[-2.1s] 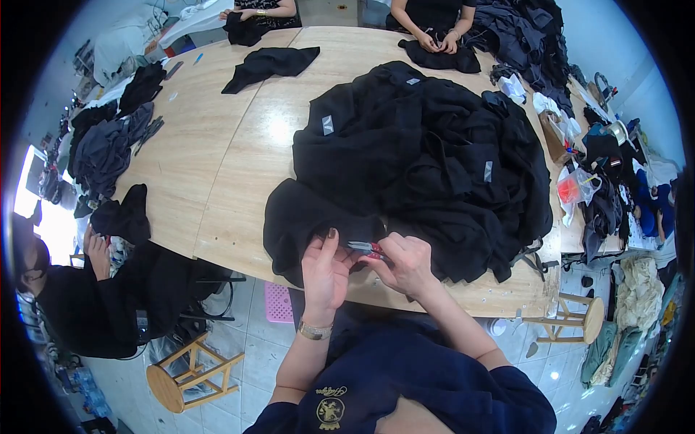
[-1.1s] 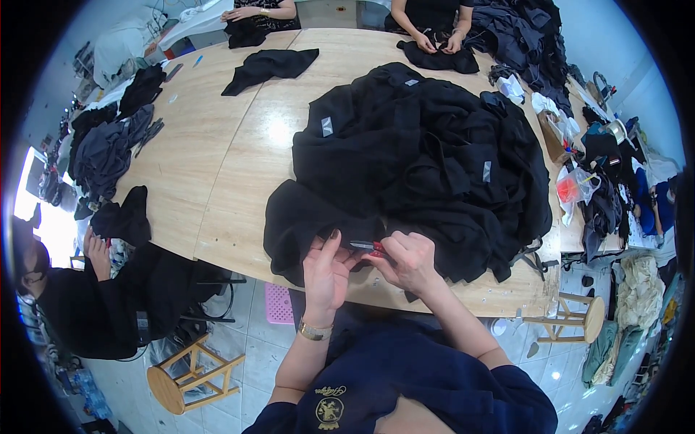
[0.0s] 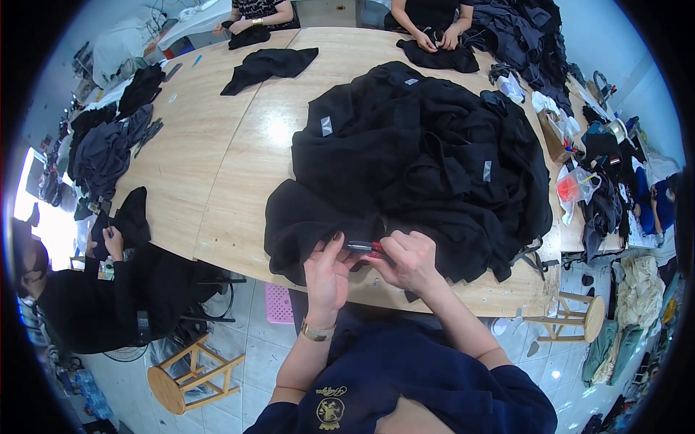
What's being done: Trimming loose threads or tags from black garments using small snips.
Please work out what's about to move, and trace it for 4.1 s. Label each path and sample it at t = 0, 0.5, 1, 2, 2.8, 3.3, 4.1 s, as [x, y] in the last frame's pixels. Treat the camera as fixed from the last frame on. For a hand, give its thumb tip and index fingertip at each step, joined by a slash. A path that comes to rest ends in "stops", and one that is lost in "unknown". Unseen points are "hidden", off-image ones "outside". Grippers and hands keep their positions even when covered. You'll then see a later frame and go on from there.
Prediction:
red-handled thread snips: [369, 246] [375, 242] [372, 303] [375, 226] [372, 238] [371, 237] [381, 234]
right hand: [364, 259]/[386, 254] [356, 251]/[369, 239] [367, 292]/[372, 289] [357, 235]/[363, 243] [365, 248]/[381, 244] [361, 248]/[381, 245] [366, 245]/[382, 244]

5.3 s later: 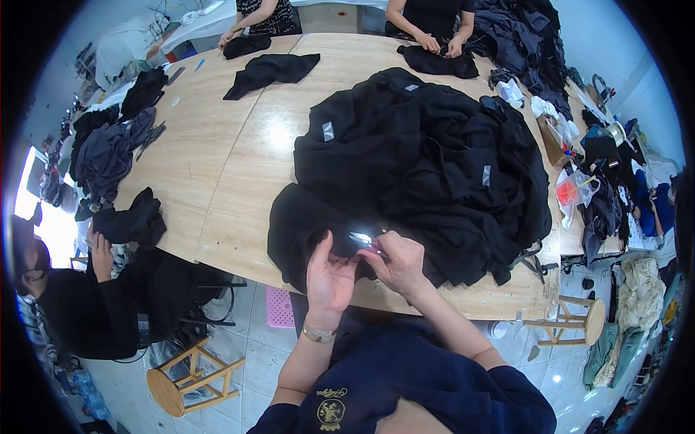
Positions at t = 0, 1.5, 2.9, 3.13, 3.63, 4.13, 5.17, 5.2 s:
red-handled thread snips: [370, 243] [381, 218] [393, 251] [366, 238] [378, 239] [371, 243] stops
right hand: [361, 252]/[377, 249] [367, 224]/[367, 219] [376, 242]/[376, 234] [361, 240]/[360, 228] [367, 252]/[378, 240] [360, 253]/[379, 247] stops

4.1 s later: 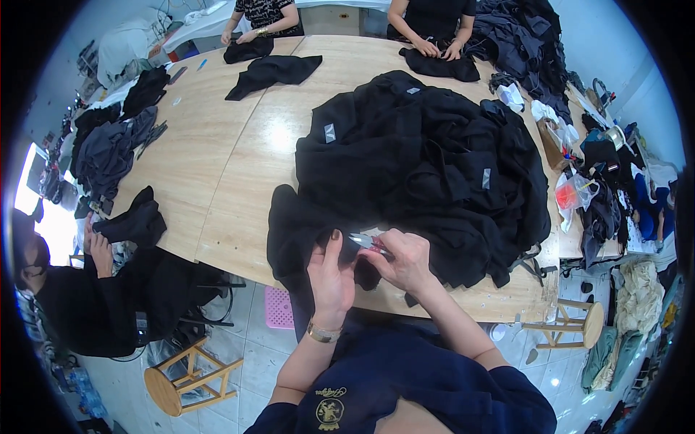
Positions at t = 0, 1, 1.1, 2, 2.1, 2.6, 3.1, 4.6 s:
right hand: [360, 254]/[380, 248] [361, 254]/[377, 245] [361, 254]/[377, 245] [362, 257]/[381, 250] [361, 257]/[380, 249] [363, 236]/[364, 235] [369, 251]/[362, 240] [369, 249]/[383, 245]

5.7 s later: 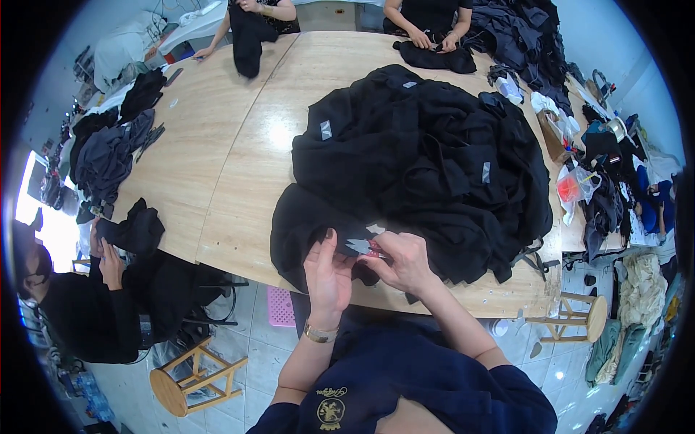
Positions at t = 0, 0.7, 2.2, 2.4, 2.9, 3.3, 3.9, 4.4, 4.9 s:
red-handled thread snips: [368, 248] [364, 237] [376, 227] [371, 230] [368, 235] [378, 235] [372, 236] stops
left hand: [323, 232]/[337, 233] [338, 239]/[348, 236] [346, 243]/[351, 242] [349, 247]/[353, 245] [348, 246]/[354, 243] [334, 239]/[346, 233] [337, 243]/[349, 238] [328, 238]/[341, 229] [329, 238]/[342, 230]
right hand: [359, 261]/[377, 251] [355, 244]/[360, 244] [368, 241]/[369, 236] [368, 239]/[369, 234] [363, 245]/[367, 240] [372, 247]/[378, 243] [363, 246]/[379, 242] stops

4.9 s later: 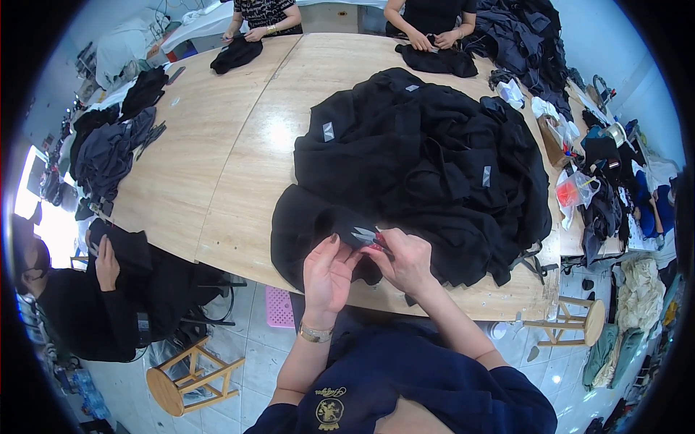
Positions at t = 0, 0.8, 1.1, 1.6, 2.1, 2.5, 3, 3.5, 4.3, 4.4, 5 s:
red-handled thread snips: [374, 239] [372, 239] [373, 239] [377, 216] [390, 220] [372, 243] [383, 231] [358, 257] [373, 226] [377, 222] [359, 241]
left hand: [331, 239]/[344, 231] [335, 241]/[347, 235] [335, 242]/[346, 234] [347, 245]/[350, 241] [348, 244]/[350, 242] [344, 243]/[348, 240] [342, 240]/[349, 237] [331, 240]/[338, 236] [339, 243]/[347, 238] [340, 243]/[349, 237] [348, 246]/[350, 243]
right hand: [363, 250]/[383, 246] [362, 250]/[383, 246] [363, 248]/[381, 244] [365, 224]/[371, 224] [378, 225]/[383, 231] [363, 253]/[378, 245] [373, 241]/[385, 241] [358, 249]/[357, 237] [365, 232]/[370, 227] [368, 233]/[373, 227] [365, 246]/[366, 228]

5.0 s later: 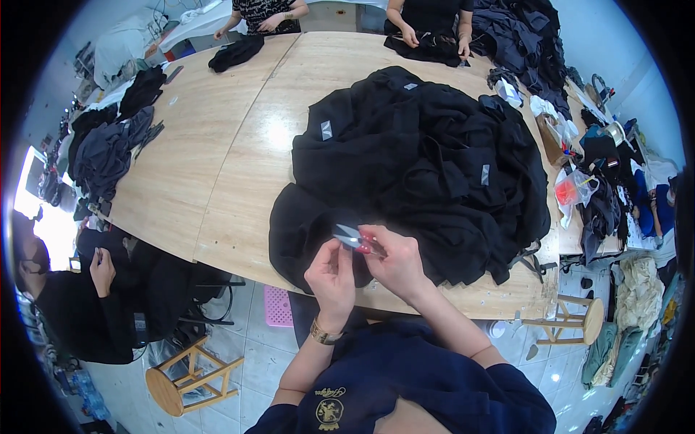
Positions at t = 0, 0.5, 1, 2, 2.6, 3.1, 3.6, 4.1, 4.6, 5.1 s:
red-handled thread snips: [357, 240] [387, 219] [379, 224] [377, 243] [372, 240] [372, 239] [384, 223] [369, 234] [388, 231] [373, 251]
left hand: [346, 245]/[348, 242] [337, 240]/[347, 235] [340, 239]/[344, 236] [327, 234]/[334, 235] [330, 237]/[335, 235] [335, 239]/[335, 238] [342, 240]/[340, 239] [344, 240]/[343, 238] [356, 248]/[338, 221] [345, 246]/[341, 226]
right hand: [363, 245]/[364, 227] [373, 232]/[367, 231] [367, 235]/[369, 230] [367, 251]/[382, 248] [362, 250]/[380, 244] [363, 249]/[380, 245] [369, 233]/[383, 233] [358, 236]/[359, 222] [370, 234]/[366, 228] [364, 247]/[362, 237]

